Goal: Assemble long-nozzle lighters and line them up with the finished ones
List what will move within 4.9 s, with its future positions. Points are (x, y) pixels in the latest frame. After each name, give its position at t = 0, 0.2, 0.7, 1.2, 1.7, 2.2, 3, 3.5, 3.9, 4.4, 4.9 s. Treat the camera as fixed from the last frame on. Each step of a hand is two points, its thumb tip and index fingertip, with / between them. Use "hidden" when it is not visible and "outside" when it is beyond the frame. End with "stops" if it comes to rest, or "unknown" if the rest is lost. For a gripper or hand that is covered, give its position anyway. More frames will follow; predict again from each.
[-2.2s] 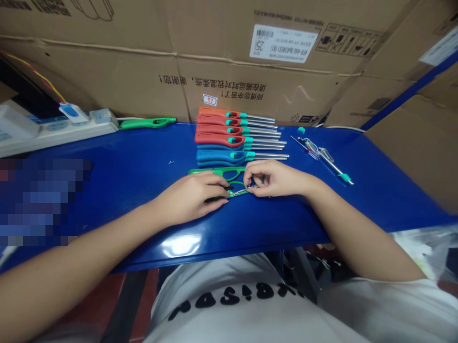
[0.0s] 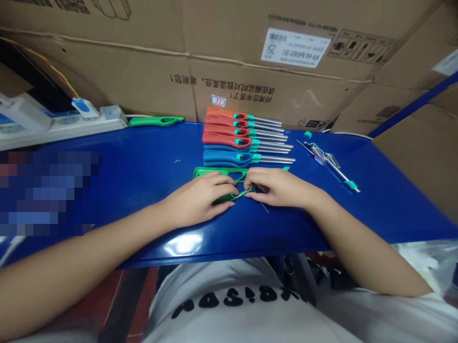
teal plastic trigger: hidden hidden hidden (261, 175) (253, 189) (239, 193) (235, 195) (243, 192) stops
left hand: (233, 203)/(237, 198) (233, 203)/(237, 198) (231, 202)/(238, 199) (230, 203)/(239, 202) (231, 203)/(237, 195) (230, 201)/(234, 194) (230, 202)/(233, 192) (229, 207)/(247, 201) stops
right hand: (249, 195)/(248, 193) (250, 195)/(246, 194) (255, 196)/(251, 192) (275, 176)/(271, 172) (263, 191)/(263, 192) (249, 193)/(249, 197) (245, 195)/(244, 196) (321, 142)/(320, 132) (315, 155)/(319, 154) (316, 158)/(318, 152) (318, 158)/(320, 154)

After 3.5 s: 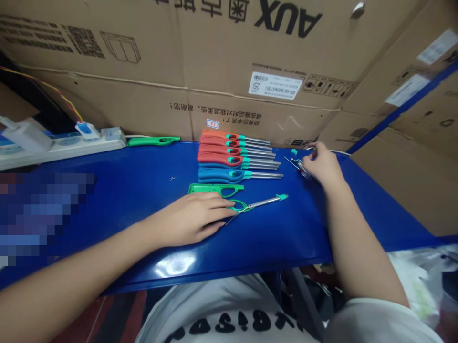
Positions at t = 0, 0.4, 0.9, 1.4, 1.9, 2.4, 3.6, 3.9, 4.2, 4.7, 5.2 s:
green lighter body half with metal nozzle: (233, 209) (232, 208) (232, 209) (232, 209) (226, 212) stops
small piezo igniter with wire: (301, 166) (301, 165) (302, 166) (301, 166) (252, 181) (228, 201) stops
left hand: (223, 222)/(240, 216) (219, 219)/(238, 216) (221, 220)/(238, 215) (221, 220)/(237, 215) (229, 207)/(234, 181) (230, 210)/(235, 204) (231, 201)/(223, 208) (231, 204)/(223, 204) (231, 205)/(222, 204) stops
right hand: (305, 159)/(304, 150) (302, 171)/(305, 170) (303, 173)/(305, 168) (305, 173)/(306, 169) (252, 180)/(254, 176) (234, 201)/(231, 197) (235, 222)/(234, 223) (233, 207)/(236, 205) (236, 198)/(236, 197) stops

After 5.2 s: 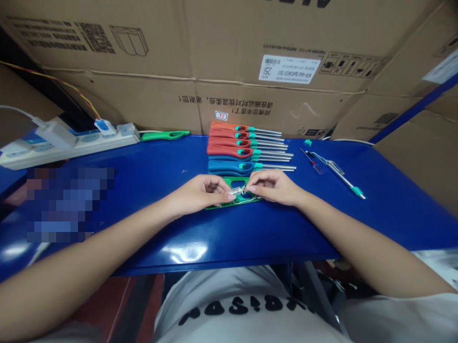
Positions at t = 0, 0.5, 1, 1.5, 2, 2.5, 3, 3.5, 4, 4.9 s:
right hand: (247, 191)/(247, 192) (247, 192)/(247, 194) (246, 193)/(246, 194) (246, 193)/(246, 195) (244, 192)/(246, 194) (245, 187)/(249, 191) (245, 191)/(249, 194) (244, 183)/(251, 190) (244, 183)/(249, 189) (254, 164)/(256, 176)

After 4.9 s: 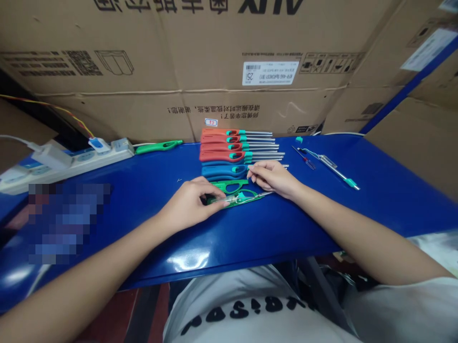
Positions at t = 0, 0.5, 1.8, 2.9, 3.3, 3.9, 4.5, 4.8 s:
green lighter cover half: (223, 186) (223, 186) (223, 186) (223, 186) (223, 186) (222, 186) (225, 178) (232, 189)
left hand: (228, 203)/(227, 200) (226, 207)/(227, 204) (228, 206)/(227, 206) (234, 215)/(244, 205) (231, 212)/(244, 207) (231, 211)/(243, 207) (225, 197)/(234, 185) (224, 198)/(231, 187)
right hand: (246, 167)/(249, 178) (240, 191)/(239, 191) (242, 199)/(239, 198) (258, 199)/(252, 200) (258, 198)/(256, 200) (252, 192)/(246, 195) (250, 179)/(251, 178) (251, 187)/(252, 182)

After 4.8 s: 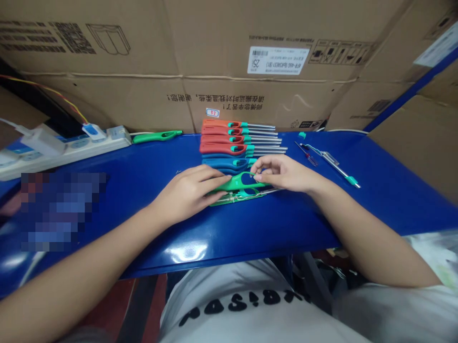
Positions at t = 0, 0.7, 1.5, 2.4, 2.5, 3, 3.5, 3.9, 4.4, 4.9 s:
green lighter cover half: (233, 182) (234, 195) stops
left hand: (225, 191)/(232, 180) (227, 204)/(232, 195) (228, 204)/(231, 195) (228, 204)/(229, 196) (228, 204)/(229, 196) (228, 203)/(229, 195) (227, 203)/(228, 196) (228, 200)/(231, 193) (229, 197)/(233, 189) (226, 202)/(233, 190)
right hand: (253, 181)/(253, 176) (248, 201)/(240, 191) (248, 201)/(240, 191) (247, 202)/(241, 190) (247, 201)/(241, 190) (249, 199)/(242, 190) (249, 201)/(241, 189) (256, 199)/(248, 185) (259, 193)/(249, 188) (255, 193)/(254, 192)

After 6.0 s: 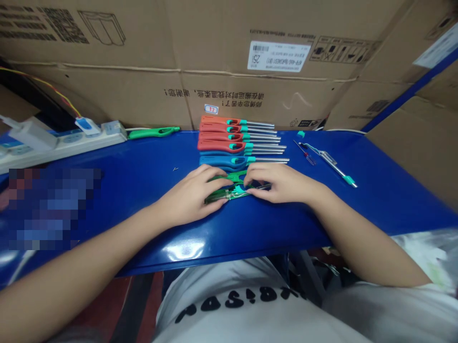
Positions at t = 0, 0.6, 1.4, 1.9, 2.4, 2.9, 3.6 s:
left hand: (226, 200)/(234, 186) (226, 203)/(241, 198) (228, 205)/(241, 197) (228, 204)/(241, 199) (228, 204)/(241, 199) (228, 203)/(239, 199) (225, 192)/(230, 174)
right hand: (250, 190)/(246, 190) (255, 192)/(251, 193) (254, 201)/(249, 201) (253, 201)/(248, 203) (251, 205)/(247, 204) (257, 180)/(250, 180) (250, 166)/(257, 168)

